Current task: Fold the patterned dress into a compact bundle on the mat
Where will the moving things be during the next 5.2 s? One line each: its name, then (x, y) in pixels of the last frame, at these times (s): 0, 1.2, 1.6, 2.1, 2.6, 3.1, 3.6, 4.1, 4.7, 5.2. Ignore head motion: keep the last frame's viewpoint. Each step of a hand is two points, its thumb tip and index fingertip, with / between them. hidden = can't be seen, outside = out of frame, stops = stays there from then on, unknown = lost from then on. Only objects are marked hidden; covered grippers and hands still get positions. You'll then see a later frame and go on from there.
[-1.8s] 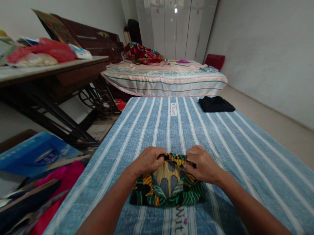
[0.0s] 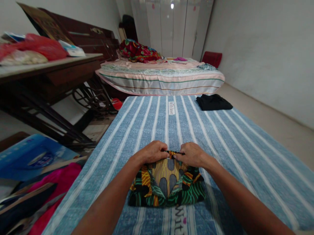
left hand: (168, 156)/(165, 159) (178, 158)/(183, 151) (180, 157)/(182, 157) (185, 158)/(186, 161) (182, 154)/(184, 157) (185, 153)/(186, 156) (186, 151)/(185, 153) (190, 157)/(186, 158) (179, 168)/(186, 164) (178, 175)/(186, 159)
right hand: (175, 156)/(182, 160) (181, 154)/(179, 152) (202, 154)/(194, 153) (200, 162)/(196, 159) (203, 163)/(200, 161) (190, 160)/(194, 159) (188, 155)/(187, 149) (198, 155)/(195, 149) (192, 151)/(184, 148) (194, 156)/(185, 157)

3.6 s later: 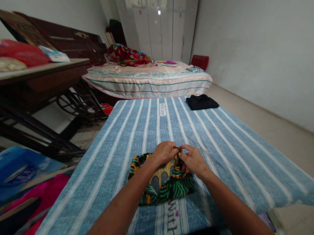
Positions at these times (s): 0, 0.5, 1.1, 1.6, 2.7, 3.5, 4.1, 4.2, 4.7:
green, yellow and black patterned dress: (163, 179) (162, 178) (161, 179) (161, 180) (156, 182) (158, 181) (158, 182) (157, 181) (160, 180)
left hand: (177, 150)/(176, 152) (179, 155)/(176, 156) (170, 167)/(177, 162) (169, 173)/(176, 157) (128, 193)/(147, 178) (139, 178)/(144, 166) (142, 170)/(149, 160) (141, 170)/(149, 158) (148, 168)/(152, 161)
right hand: (178, 154)/(177, 148) (187, 152)/(184, 147) (182, 149)/(174, 148) (184, 154)/(176, 156) (162, 191)/(159, 185) (158, 179)/(153, 173) (165, 173)/(158, 174) (166, 173)/(159, 172) (169, 165)/(164, 164)

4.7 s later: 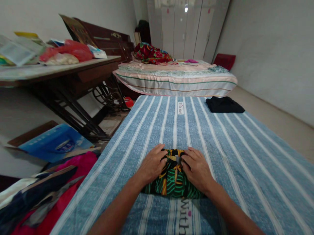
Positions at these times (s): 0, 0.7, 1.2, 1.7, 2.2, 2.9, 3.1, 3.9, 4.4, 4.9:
left hand: (164, 160)/(168, 155) (168, 175)/(175, 168) (170, 179)/(176, 168) (172, 181)/(173, 166) (171, 180)/(178, 168) (170, 182)/(177, 169) (170, 183)/(177, 171) (170, 160)/(174, 151) (171, 156)/(172, 158) (172, 159)/(173, 158)
right hand: (185, 161)/(180, 160) (185, 166)/(181, 168) (182, 162)/(179, 164) (193, 157)/(190, 153) (196, 171)/(192, 168) (179, 157)/(181, 155) (179, 159)/(179, 156) (181, 156)/(179, 158) stops

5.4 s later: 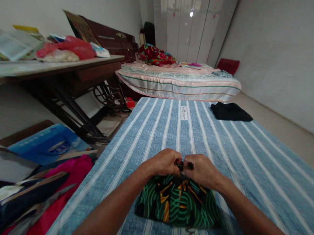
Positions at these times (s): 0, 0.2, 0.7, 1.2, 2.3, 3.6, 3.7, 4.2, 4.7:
left hand: (178, 175)/(178, 170) (177, 174)/(175, 170) (179, 174)/(178, 174) (180, 176)/(180, 173) (181, 173)/(180, 176) (184, 175)/(185, 179) (184, 175)/(184, 178) (183, 171)/(183, 174) (182, 171)/(178, 171)
right hand: (187, 172)/(187, 171) (187, 171)/(186, 171) (189, 169)/(186, 171) (189, 171)/(188, 175) (187, 173)/(184, 174) (188, 173)/(187, 176) (188, 173)/(187, 175) (190, 177)/(194, 176) (189, 172)/(193, 173)

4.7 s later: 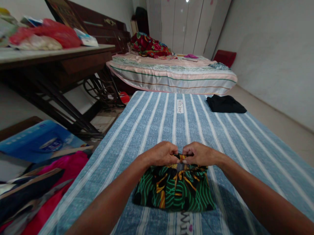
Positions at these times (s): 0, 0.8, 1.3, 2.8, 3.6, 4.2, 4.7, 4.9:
left hand: (176, 162)/(173, 162) (169, 163)/(170, 160) (169, 159)/(167, 157) (165, 148)/(164, 147) (164, 143)/(160, 144) (150, 161)/(149, 158) (154, 161)/(155, 162) (147, 159)/(148, 157)
right hand: (184, 163)/(187, 163) (186, 162)/(187, 161) (187, 161)/(185, 159) (202, 166)/(193, 155) (195, 158)/(195, 152) (203, 170)/(205, 176) (201, 170)/(205, 177) (207, 172)/(210, 181)

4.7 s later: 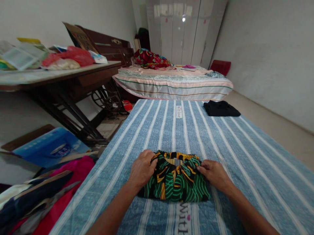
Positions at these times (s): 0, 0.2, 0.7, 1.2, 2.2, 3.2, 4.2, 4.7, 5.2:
left hand: (156, 159)/(157, 160) (149, 157)/(150, 156) (149, 164)/(151, 165) (149, 162)/(149, 160) (152, 168)/(148, 166) (157, 164)/(155, 163) (155, 167)/(157, 163) (155, 168)/(156, 163) (155, 167)/(158, 160)
right hand: (198, 167)/(202, 174) (203, 169)/(207, 177) (204, 175)/(206, 184) (202, 171)/(205, 179) (201, 176)/(204, 185) (199, 176)/(198, 179) (198, 175)/(199, 175) (192, 176)/(189, 169) (194, 174)/(192, 165)

